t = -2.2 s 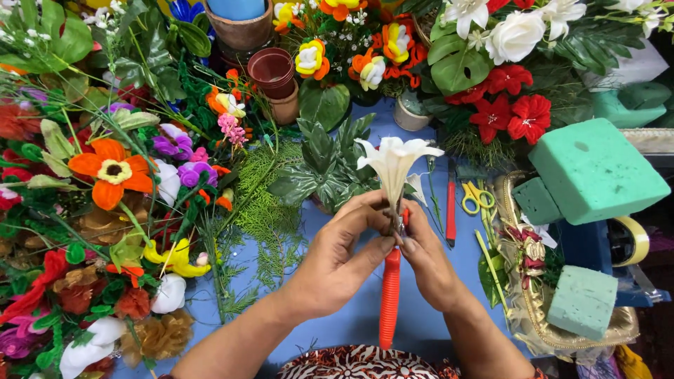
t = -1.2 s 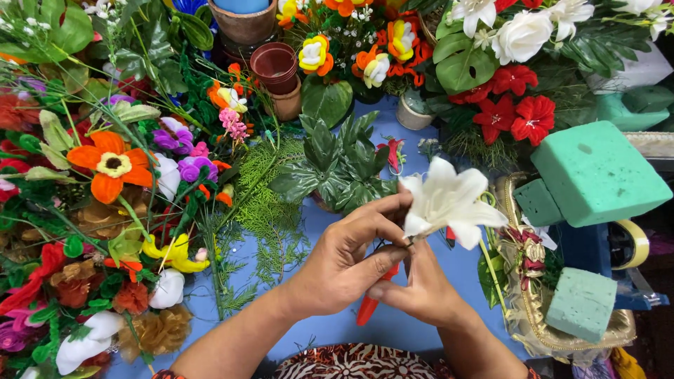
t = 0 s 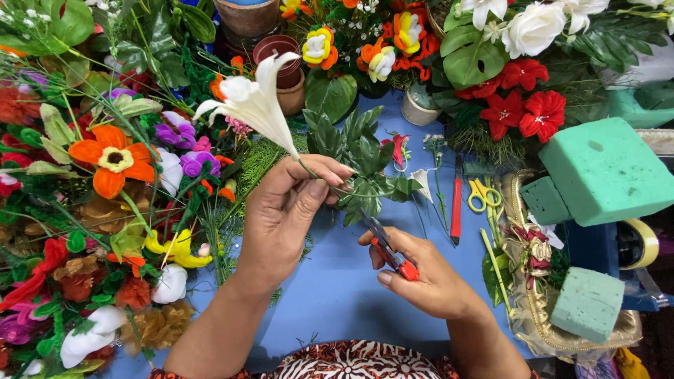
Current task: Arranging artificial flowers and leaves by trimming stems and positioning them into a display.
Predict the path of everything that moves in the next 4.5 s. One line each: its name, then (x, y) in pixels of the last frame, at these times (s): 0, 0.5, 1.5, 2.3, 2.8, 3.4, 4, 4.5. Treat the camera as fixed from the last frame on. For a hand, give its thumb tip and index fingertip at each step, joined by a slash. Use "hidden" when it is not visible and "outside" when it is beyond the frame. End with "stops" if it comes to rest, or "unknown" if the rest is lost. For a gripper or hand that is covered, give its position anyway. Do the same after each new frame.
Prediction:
large white lily: (258, 105) (328, 124) (325, 131) (324, 134) (326, 170) (260, 128) (254, 121) (359, 186)
red-handled pruning snips: (390, 251) (392, 246) (396, 243) (395, 241) (419, 260) (461, 189) stops
left hand: (321, 182)/(335, 187) (364, 203)/(375, 202) (356, 201)/(354, 200) (348, 193)/(339, 196) (360, 224)/(366, 227) (311, 185)/(314, 185) (304, 183)/(307, 184) (352, 255)/(350, 251)
right hand: (381, 275)/(362, 245) (375, 264)/(363, 246) (376, 258)/(366, 241) (376, 263)/(372, 255) (386, 270)/(392, 266) (434, 202)/(463, 171) (435, 197)/(475, 175) (441, 194)/(481, 177)

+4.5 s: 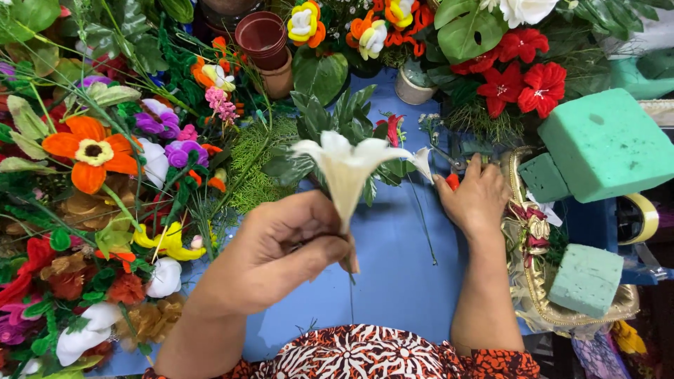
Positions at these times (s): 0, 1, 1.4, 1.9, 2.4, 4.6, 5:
large white lily: (348, 174) (427, 225) (428, 235) (321, 146) (223, 122) (242, 145) (242, 145)
small red lily stem: (392, 128) (385, 136) (394, 130) (445, 90) (403, 135) stops
left hand: (342, 247)/(340, 243) (391, 248)/(396, 249) (384, 254)/(392, 255) (317, 199)/(325, 192) (239, 163)/(242, 159) unknown
right hand: (437, 176)/(478, 157) (411, 192)/(422, 190) (411, 189)/(417, 188) (438, 169)/(435, 164) (423, 199)/(430, 190) (420, 190)/(427, 194) (429, 183)/(434, 186)

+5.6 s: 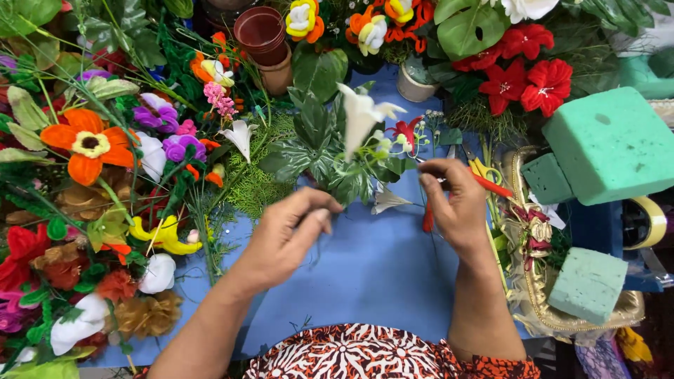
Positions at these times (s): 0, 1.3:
white lily with green buds: (361, 119) (429, 175)
left hand: (323, 213)/(340, 209) (373, 244)/(388, 245)
right hand: (424, 176)/(419, 168) (395, 221)/(386, 215)

